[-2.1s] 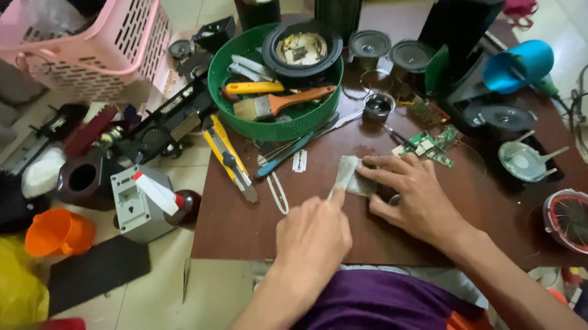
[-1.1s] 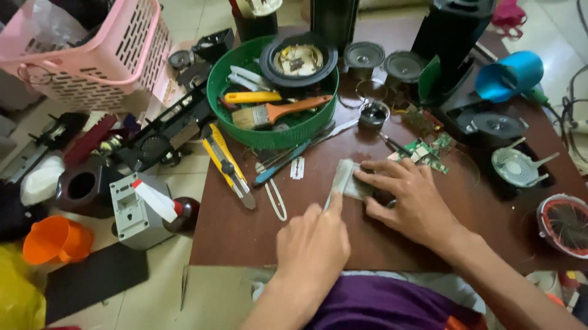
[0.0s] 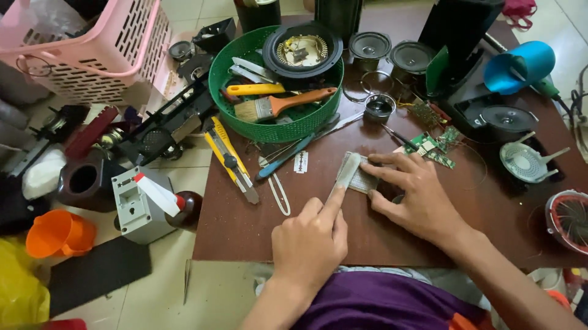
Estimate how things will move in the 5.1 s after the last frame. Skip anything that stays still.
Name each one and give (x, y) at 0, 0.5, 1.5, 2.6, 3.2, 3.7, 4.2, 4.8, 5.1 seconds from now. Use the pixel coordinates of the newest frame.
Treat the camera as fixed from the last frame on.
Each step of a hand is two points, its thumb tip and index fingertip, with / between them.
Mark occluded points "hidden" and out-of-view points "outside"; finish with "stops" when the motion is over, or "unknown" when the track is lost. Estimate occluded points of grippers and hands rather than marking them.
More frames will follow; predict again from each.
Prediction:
flat silver file: (344, 179) (348, 175) (351, 163) (345, 172) (343, 186) (339, 181) (349, 154) (346, 183) (356, 173)
small square metal grille: (360, 174) (359, 171) (362, 173) (359, 173) (358, 171) (363, 167) (364, 166) (366, 161) (366, 161)
left hand: (333, 216)/(339, 184) (338, 212)/(342, 183) (346, 193)/(348, 170) (339, 201)/(342, 182) (337, 223)/(336, 196) (331, 213)/(335, 191) (346, 184)/(343, 162) (339, 218)/(338, 194) (351, 206)/(354, 159)
right hand: (374, 198)/(362, 167) (367, 193)/(365, 167) (366, 189)/(361, 168) (364, 195)/(366, 174) (365, 192)/(367, 171) (364, 188)/(367, 170) (364, 187)/(366, 172) (367, 183)/(376, 166) (367, 183)/(377, 166)

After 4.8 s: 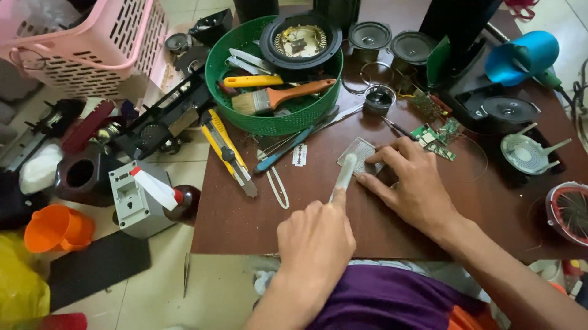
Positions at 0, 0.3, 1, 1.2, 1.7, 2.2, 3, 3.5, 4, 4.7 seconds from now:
flat silver file: (342, 180) (351, 170) (339, 183) (341, 169) (341, 164) (345, 181) (348, 182) (352, 167) (357, 160) (316, 175)
small square metal grille: (361, 158) (362, 158) (354, 166) (355, 167) (353, 167) (355, 166) (354, 161) stops
left hand: (335, 216)/(333, 191) (347, 203)/(349, 155) (337, 229)/(332, 193) (339, 211)/(330, 186) (343, 202)/(335, 183) (344, 223)/(335, 203) (346, 226)/(337, 198) (350, 202)/(343, 198) (354, 191)/(347, 184) (307, 195)/(314, 187)

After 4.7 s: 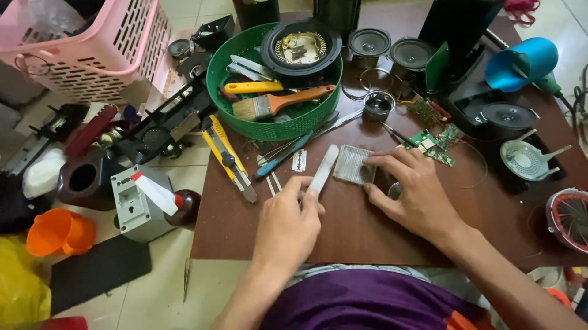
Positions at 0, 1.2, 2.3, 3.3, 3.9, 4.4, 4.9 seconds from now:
flat silver file: (320, 176) (340, 162) (347, 167) (347, 172) (347, 178) (345, 176) (347, 155)
left hand: (310, 196)/(318, 188) (337, 197)/(335, 167) (342, 201)/(341, 180) (340, 203)/(343, 187) (341, 213)/(346, 187) (338, 210)/(338, 186) (346, 186)/(342, 174)
right hand: (364, 188)/(364, 166) (361, 188)/(358, 169) (365, 190)/(364, 172) (362, 190)/(367, 177) (364, 186)/(369, 176) (366, 189)/(371, 176) (366, 190)/(366, 180)

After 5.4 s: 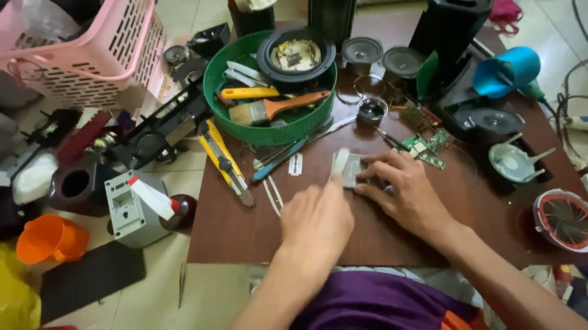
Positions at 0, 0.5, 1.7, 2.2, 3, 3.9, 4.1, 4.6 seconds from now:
flat silver file: (336, 171) (333, 176) (333, 165) (334, 160) (335, 190) (349, 163) (343, 185) (340, 161)
small square metal grille: (349, 171) (349, 170) (352, 171) (351, 169) (351, 169) (361, 173) (360, 173) (362, 177)
left hand: (336, 202)/(332, 185) (331, 208)/(326, 190) (330, 195)/(327, 178) (338, 186)/(329, 173) (328, 228)/(326, 216) (346, 197)/(344, 181) (334, 218)/(335, 199) (336, 188)/(339, 171)

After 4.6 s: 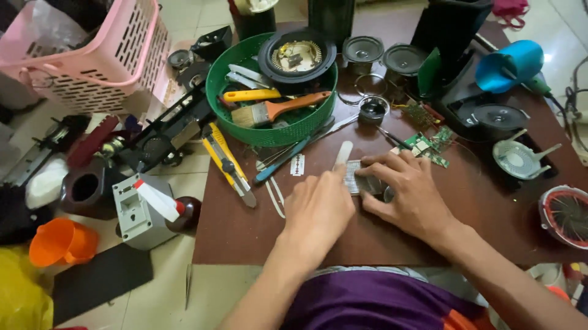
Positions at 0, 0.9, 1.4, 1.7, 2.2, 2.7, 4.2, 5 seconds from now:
flat silver file: (340, 161) (321, 188) (335, 192) (345, 164) (341, 183) (341, 193) (334, 193) (332, 196)
left hand: (337, 188)/(339, 171) (315, 218)/(320, 197) (330, 228)/(330, 203) (339, 194)/(343, 173) (335, 216)/(337, 194) (331, 231)/(334, 207) (330, 225)/(334, 199) (326, 230)/(332, 201)
right hand: (360, 197)/(359, 177) (357, 198)/(371, 162) (354, 195)/(366, 161) (359, 197)/(361, 165) (357, 196)/(362, 162) (359, 194)/(365, 160) (356, 195)/(359, 158) (356, 196)/(357, 159)

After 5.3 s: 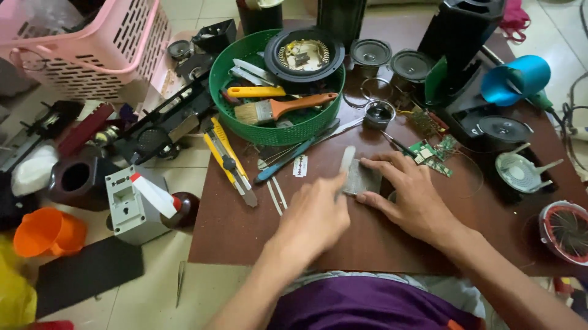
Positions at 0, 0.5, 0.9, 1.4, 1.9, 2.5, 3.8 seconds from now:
flat silver file: (343, 171) (307, 176) (360, 185) (376, 158) (382, 142) (396, 154) (399, 154)
small square metal grille: (362, 179) (377, 163) (387, 162) (385, 165) (389, 163) (380, 154) (381, 150)
left hand: (341, 201)/(345, 185) (310, 198)/(312, 168) (358, 213)/(362, 173) (366, 194)/(378, 145) (377, 174)/(384, 116) (387, 186)/(401, 129) (390, 194)/(393, 132)
right hand: (358, 196)/(360, 161) (369, 184)/(402, 151) (377, 174)/(385, 180) (378, 178)/(383, 177) (381, 177)/(392, 179) (390, 174)/(394, 184) (381, 165)/(395, 178)

